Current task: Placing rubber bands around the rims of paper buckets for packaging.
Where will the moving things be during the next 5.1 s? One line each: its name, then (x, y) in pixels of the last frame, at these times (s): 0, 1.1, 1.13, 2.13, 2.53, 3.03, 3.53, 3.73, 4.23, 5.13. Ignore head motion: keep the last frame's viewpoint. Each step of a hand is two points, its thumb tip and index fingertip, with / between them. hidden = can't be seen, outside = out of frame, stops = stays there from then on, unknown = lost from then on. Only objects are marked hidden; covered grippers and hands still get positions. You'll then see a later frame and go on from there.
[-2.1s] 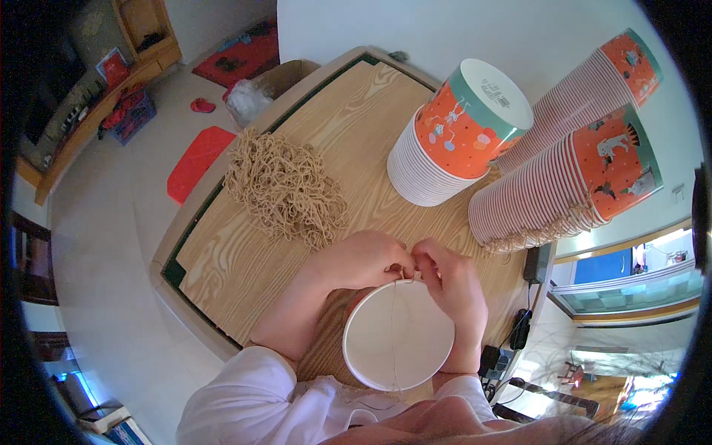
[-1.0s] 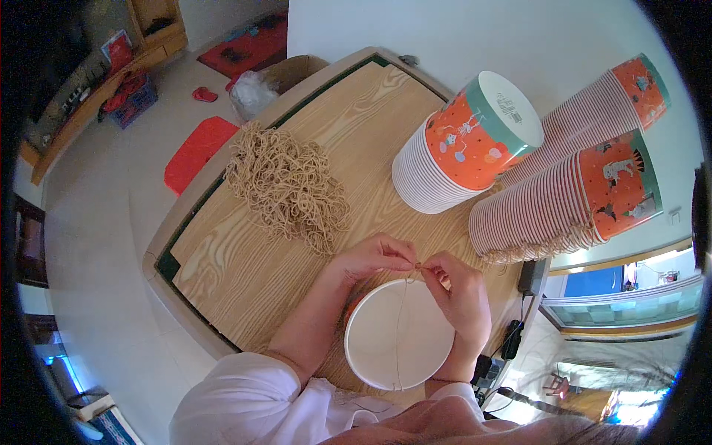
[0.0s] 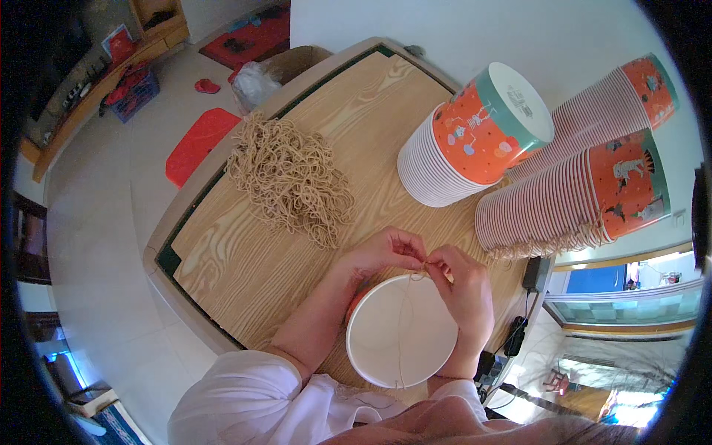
piece of tan twine: (405, 306) (405, 304) (404, 303) (411, 306) (407, 307) (410, 320) (441, 308) (437, 306) (434, 312) (424, 309)
left hand: (419, 268)/(423, 262) (402, 241)/(400, 235) (400, 239)/(399, 233) (407, 231)/(407, 225) (408, 234)/(410, 228) (409, 238)/(413, 234) (408, 249)/(416, 245) (415, 263)/(419, 263) (423, 271)/(425, 267) (418, 270)/(419, 264)
right hand: (429, 266)/(434, 260) (430, 272)/(431, 261) (429, 273)/(430, 261) (416, 278)/(408, 259) (413, 276)/(407, 258) (403, 307)/(403, 290) (439, 269)/(442, 260) (434, 267)/(436, 258) (433, 264)/(434, 254) (436, 265)/(440, 256)

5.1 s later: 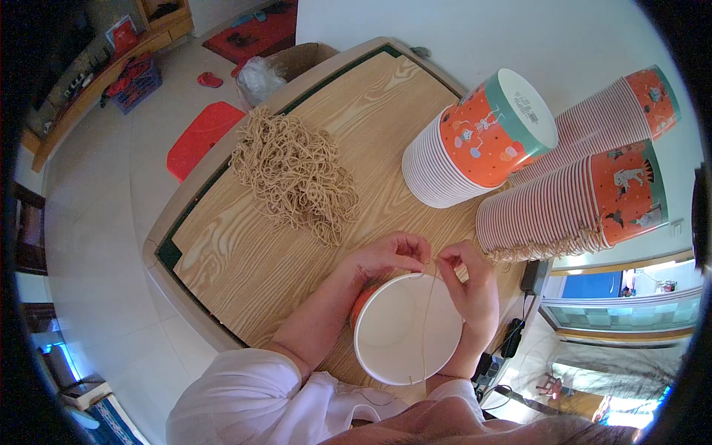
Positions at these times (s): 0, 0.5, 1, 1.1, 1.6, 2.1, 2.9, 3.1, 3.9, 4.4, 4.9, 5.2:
orange Halloween paper bucket: (406, 328) (407, 328) (406, 329) (406, 329) (407, 331) (406, 334) (388, 316) (526, 266) (652, 187) (639, 200) (634, 195) (634, 195)
piece of tan twine: (427, 308) (422, 308) (427, 309) (429, 309) (438, 310) (441, 315) hidden hidden hidden hidden hidden hidden
left hand: (422, 270)/(423, 264) (427, 262)/(431, 261) (423, 263)/(425, 261) (418, 265)/(421, 263) (403, 279)/(408, 274) (402, 269)/(413, 260) (337, 291)/(337, 264) (425, 358)/(440, 273) (618, 194)/(633, 148) (575, 218)/(599, 186) (442, 213)/(457, 196) (448, 205)/(461, 189)
right hand: (440, 265)/(445, 257) (436, 261)/(438, 251) (433, 270)/(440, 260) (439, 267)/(445, 259) (446, 276)/(451, 266) (450, 279)/(455, 271) (445, 287)/(438, 256) (556, 287)/(554, 232) (641, 231)/(662, 217) (619, 247)/(641, 239) (536, 145)/(552, 126) (528, 136)/(532, 130)

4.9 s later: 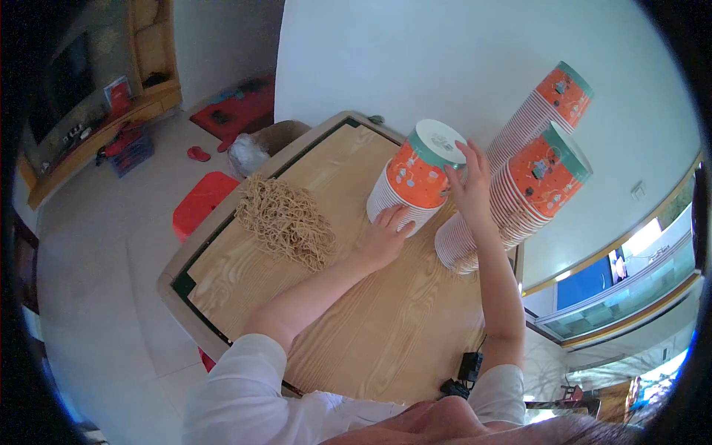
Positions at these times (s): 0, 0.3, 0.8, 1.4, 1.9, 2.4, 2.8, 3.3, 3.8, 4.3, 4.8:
orange Halloween paper bucket: (427, 164) (426, 161) (503, 108) (353, 290) (379, 298) (372, 298) (371, 292) stops
piece of tan twine: hidden hidden hidden hidden (322, 221) (322, 163) (340, 241) (398, 262) (396, 260) (408, 261) (395, 261)
left hand: (400, 239)/(409, 223) (403, 231)/(410, 217) (395, 225)/(399, 210) (314, 264)/(323, 243) (322, 213)/(323, 208) (319, 156)/(320, 152) (329, 241)/(326, 238) (398, 266)/(396, 260) stops
right hand: (453, 165)/(460, 148) (447, 162)/(449, 156) (562, 157)/(563, 147) (381, 269)/(381, 255) (377, 245)/(377, 244) (380, 244)/(378, 243) (421, 245)/(419, 235) (401, 271)/(408, 253) (408, 265)/(414, 256) (412, 269)/(418, 262) (418, 268)/(423, 265)

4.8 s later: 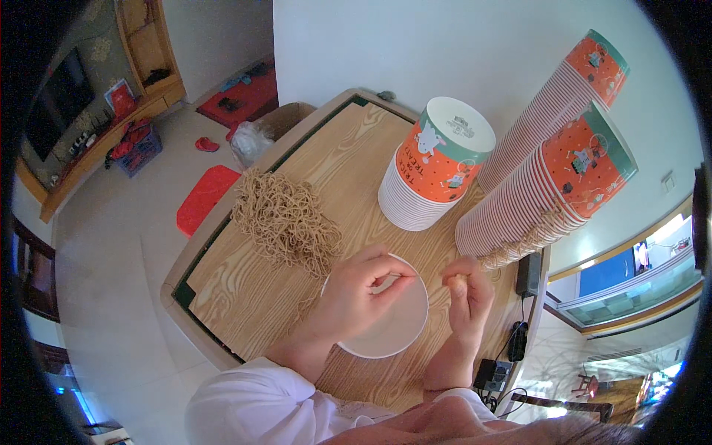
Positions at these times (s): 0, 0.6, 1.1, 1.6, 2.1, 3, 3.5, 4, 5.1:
orange Halloween paper bucket: (377, 307) (377, 307) (377, 307) (373, 301) (376, 301) (374, 291) (396, 305) (386, 304) (388, 351)
piece of tan twine: (405, 277) (418, 278) (394, 267) (395, 263) (395, 262) (423, 273) (440, 279) (433, 267) (408, 287)
left hand: (409, 283)/(409, 274) (409, 284)/(411, 274) (395, 273)/(394, 266) (389, 267)/(389, 261) (391, 266)/(390, 258) (402, 268)/(404, 261) (421, 292)/(425, 285) (406, 277)/(412, 265) (394, 299)/(401, 295)
right hand: (433, 281)/(440, 278) (425, 283)/(431, 277) (419, 269)/(422, 258) (421, 279)/(421, 265) (423, 279)/(424, 264) (431, 282)/(431, 269) (440, 287)/(445, 279) (442, 270)/(444, 268) (412, 269)/(413, 267)

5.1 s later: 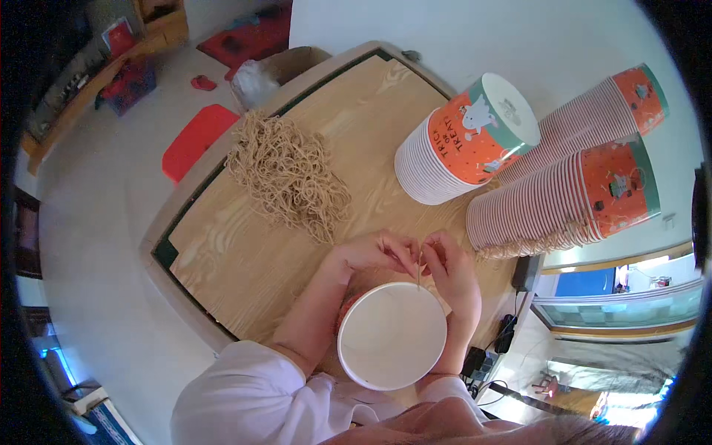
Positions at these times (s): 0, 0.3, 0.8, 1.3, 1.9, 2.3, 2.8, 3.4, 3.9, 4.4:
orange Halloween paper bucket: (392, 335) (391, 335) (396, 332) (399, 325) stops
piece of tan twine: (419, 267) (422, 272) (429, 279) (417, 262) (418, 263) (419, 262) (420, 262) (412, 256) stops
left hand: (403, 278)/(411, 275) (399, 273)/(411, 271) (413, 285)/(422, 282) (406, 253)/(417, 258) (415, 256)/(421, 256) (417, 257)/(421, 256) (417, 257)/(420, 252) (409, 240)/(410, 238) (412, 265)/(426, 250) (407, 253)/(406, 248)
right hand: (427, 249)/(427, 246) (434, 254)/(435, 252) (428, 257)/(432, 254) (426, 258)/(429, 254) (427, 256)/(432, 251) (426, 255)/(429, 247) (432, 258)/(432, 250) (426, 267)/(418, 262) (429, 266)/(423, 262) (432, 262)/(425, 262)

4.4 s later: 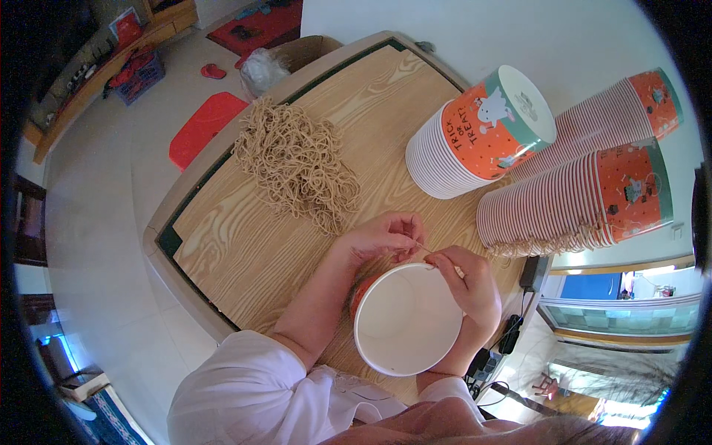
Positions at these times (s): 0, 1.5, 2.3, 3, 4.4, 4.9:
orange Halloween paper bucket: (407, 318) (407, 319) (406, 321) (404, 322) (400, 334) (399, 337)
piece of tan twine: (424, 248) (431, 251) (429, 248) (428, 259) (429, 278) (427, 285)
left hand: (415, 248)/(414, 242) (422, 243)/(428, 230) (422, 223)/(422, 225) (419, 238)/(419, 236) (418, 230)/(416, 230) (418, 240)/(417, 238)
right hand: (440, 258)/(433, 258) (437, 248)/(438, 247) (428, 244)/(435, 231) (425, 258)/(426, 251) (437, 286)/(432, 270) (425, 289)/(420, 282)

